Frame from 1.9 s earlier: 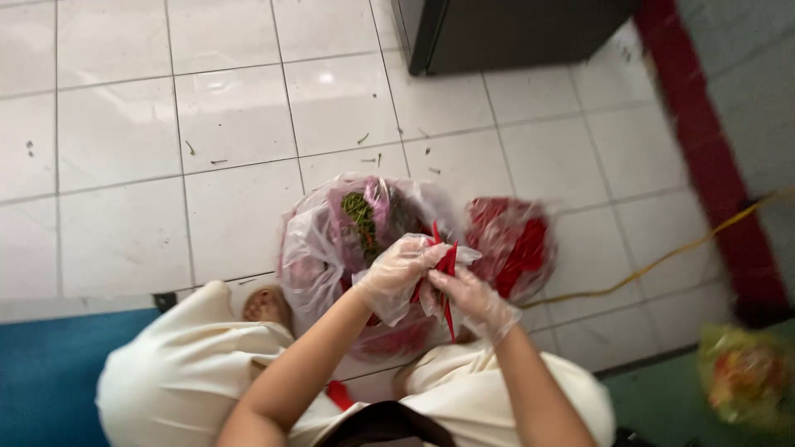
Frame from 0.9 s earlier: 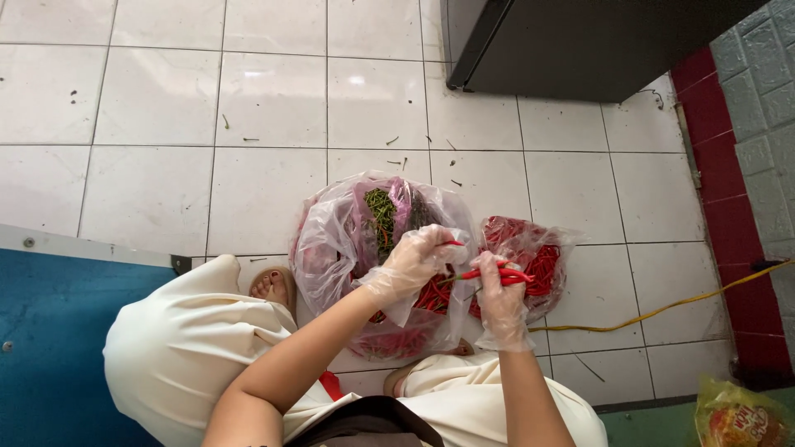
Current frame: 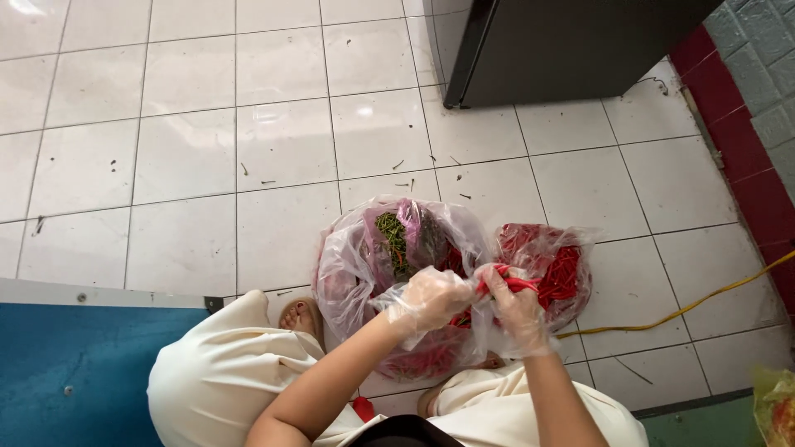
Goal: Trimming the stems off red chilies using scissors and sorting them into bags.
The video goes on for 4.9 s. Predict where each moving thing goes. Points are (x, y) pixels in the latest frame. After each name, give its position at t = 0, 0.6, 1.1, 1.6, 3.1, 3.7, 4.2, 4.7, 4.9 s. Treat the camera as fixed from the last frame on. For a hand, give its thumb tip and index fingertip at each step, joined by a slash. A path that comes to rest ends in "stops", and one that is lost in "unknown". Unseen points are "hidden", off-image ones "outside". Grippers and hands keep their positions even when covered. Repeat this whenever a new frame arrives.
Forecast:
bunch of red chilies: (507, 282) (505, 283) (513, 285) (496, 282) (499, 274) (499, 280) (499, 279) (489, 270) (488, 269)
left hand: (464, 292)/(474, 289) (481, 292)/(474, 297) (444, 260)/(450, 266) (472, 278)/(467, 290) (447, 273)/(451, 271) (471, 289)/(465, 298) (432, 288)/(424, 292) (463, 271)/(449, 283) (468, 284)/(458, 293)
right hand: (482, 268)/(480, 275) (486, 266)/(480, 271) (516, 254)/(507, 266) (503, 256)/(491, 273) (521, 255)/(510, 258) (513, 258)/(503, 262) (479, 267)/(471, 268) (468, 270)/(469, 268) (472, 266)/(471, 263)

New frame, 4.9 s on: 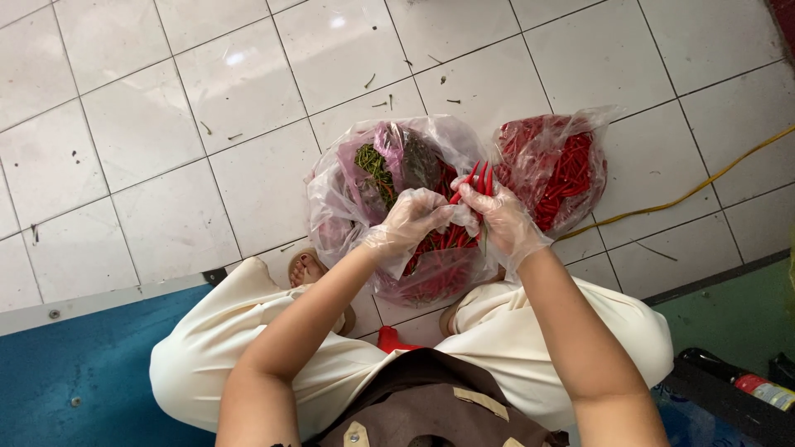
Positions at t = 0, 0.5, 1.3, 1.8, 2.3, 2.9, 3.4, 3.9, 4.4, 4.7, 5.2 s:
bunch of red chilies: (479, 185) (488, 190) (476, 210) (558, 150) hidden hidden hidden hidden hidden hidden hidden
bunch of red chilies: hidden hidden hidden hidden hidden (455, 234) (456, 205) (435, 198) (437, 202) (435, 185) (430, 182)
left hand: (454, 208)/(447, 220) (448, 209)/(450, 201) (458, 236)/(470, 233) (302, 147)/(323, 138) (409, 264)/(404, 265) (415, 217)/(399, 228) (426, 237)/(424, 202) (428, 203)/(433, 189) (410, 196)/(410, 189) (434, 201)/(430, 187) (433, 197)/(432, 198)
right hand: (461, 186)/(461, 182) (490, 164)/(481, 169) (470, 186)/(477, 195) (536, 151)/(567, 142) (463, 247)/(456, 228) (456, 239)/(463, 232) (461, 193)/(467, 191) (436, 204)/(440, 198) (443, 205)/(441, 206) (429, 205)/(425, 204) (430, 220)/(427, 223)

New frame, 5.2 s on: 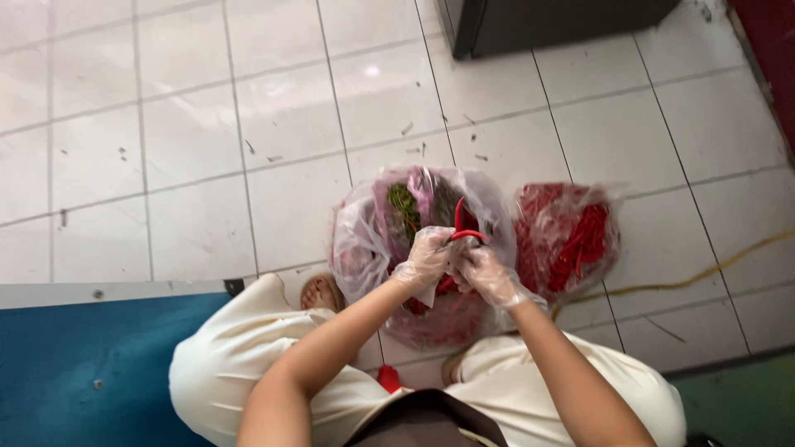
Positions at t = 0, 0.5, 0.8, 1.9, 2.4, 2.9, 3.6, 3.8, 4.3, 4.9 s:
bunch of red chilies: (462, 228) (502, 245) (502, 251) (453, 274) (470, 273) (473, 280) (457, 249) (449, 245) (469, 246) (543, 247)
left hand: (466, 243)/(464, 244) (487, 278)/(483, 259) (484, 272)/(484, 258) (444, 218)/(447, 218) (444, 245)/(454, 235) (440, 266)/(447, 267) (448, 246)/(446, 245) (415, 225)/(408, 226) (460, 279)/(460, 272) (398, 241)/(395, 244)
right hand: (456, 264)/(451, 266) (487, 232)/(483, 244) (495, 228)/(492, 248) (449, 256)/(456, 276) (455, 264)/(467, 278) (459, 272)/(459, 284) (467, 228)/(454, 236) (449, 232)/(444, 230) (481, 230)/(462, 244) (529, 244)/(532, 250)

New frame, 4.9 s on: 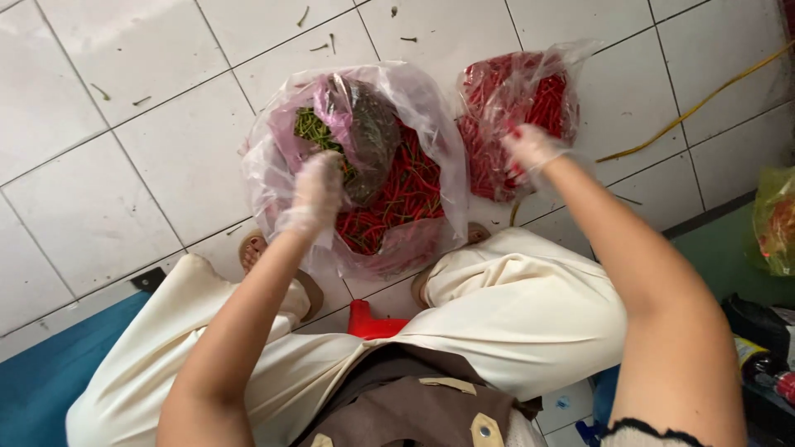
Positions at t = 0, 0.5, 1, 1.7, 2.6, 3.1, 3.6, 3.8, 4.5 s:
bunch of red chilies: hidden hidden hidden hidden (449, 161) (441, 158) (446, 173) (430, 189) (461, 156)
left hand: (343, 168)/(339, 173) (314, 143)/(314, 152) (340, 204)/(338, 208) (395, 249)/(403, 248) (400, 166)/(408, 170) (425, 199)/(424, 195) (398, 184)/(415, 170) (411, 176)/(414, 183) (385, 169)/(389, 173)
right hand: (498, 138)/(503, 144) (554, 141)/(591, 136) (580, 152)/(592, 156) (425, 199)/(431, 188) (441, 170)/(440, 174) (437, 159)/(432, 163) (441, 179)/(437, 183) (443, 191)/(433, 190) (465, 145)/(453, 154)

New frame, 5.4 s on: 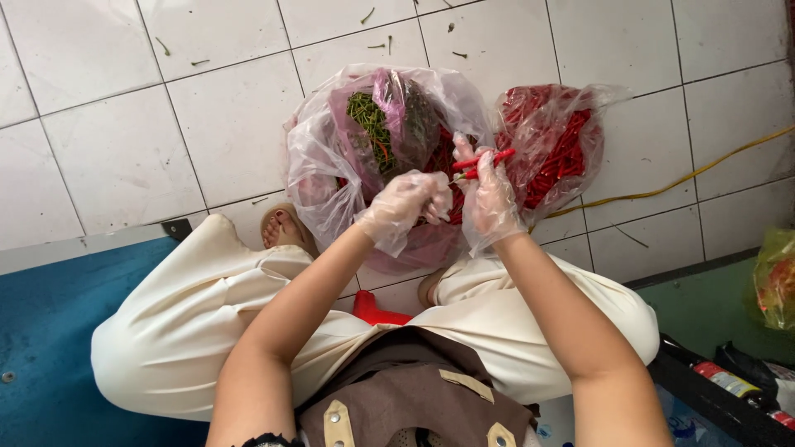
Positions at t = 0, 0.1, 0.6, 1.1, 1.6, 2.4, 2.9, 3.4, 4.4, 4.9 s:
bunch of red chilies: (483, 161) (482, 162) (455, 180) (463, 180) (465, 167) (576, 146) hidden hidden hidden hidden
bunch of red chilies: hidden hidden hidden hidden hidden hidden hidden (450, 192) (450, 210) (438, 196)
left hand: (441, 178)/(443, 188) (432, 171)/(437, 184) (449, 205)/(455, 204) (449, 213)/(453, 217) (447, 175)/(448, 182) (369, 110)/(368, 99) (411, 277)/(410, 275) (390, 208)/(394, 211) (431, 212)/(422, 224) (421, 200)/(418, 208)
right hand: (490, 151)/(482, 154) (489, 150)/(481, 153) (442, 171)/(440, 180) (465, 166)/(457, 177) (445, 163)/(440, 172) (576, 147)/(582, 150) (415, 238)/(429, 213) (459, 205)/(458, 211) (458, 221)/(465, 239) (437, 201)/(443, 220)

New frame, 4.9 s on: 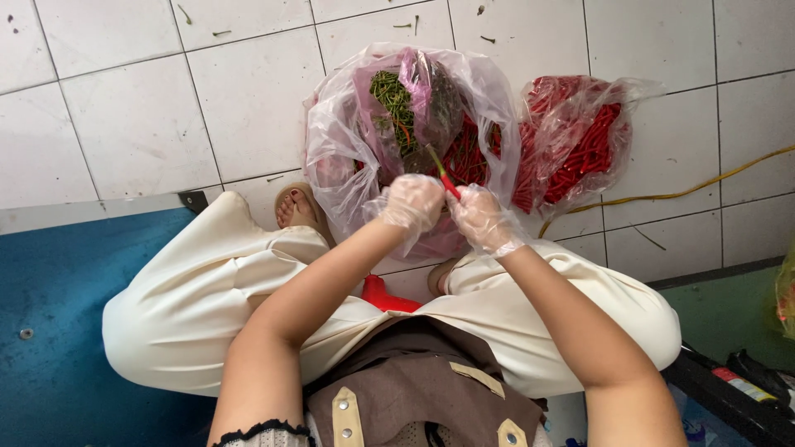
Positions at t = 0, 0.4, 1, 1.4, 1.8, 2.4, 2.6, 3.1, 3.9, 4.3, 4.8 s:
bunch of red chilies: (451, 189) (453, 193) (478, 156) (484, 147) (465, 164) (456, 180) (522, 153) (580, 149) hidden hidden hidden
bunch of red chilies: hidden hidden hidden hidden hidden hidden hidden hidden (453, 190) (475, 170) (468, 155)
left hand: (433, 193)/(430, 200) (447, 168)/(451, 170) (464, 188)/(465, 182) (450, 184)/(454, 177) (438, 158)/(440, 166) (445, 207)/(446, 206) (431, 178)/(439, 172) (375, 109)/(360, 88) (424, 147)/(425, 143) (438, 179)/(439, 175) (439, 171)/(438, 144)
right hand: (450, 194)/(455, 214) (455, 201)/(457, 204) (490, 157)/(476, 167) (498, 153)/(478, 169) (468, 166)/(455, 178) (460, 174)/(453, 187) (531, 141)/(518, 154) (579, 146)/(580, 135) (460, 203)/(470, 201) (480, 181)/(476, 178) (475, 172)/(482, 162)

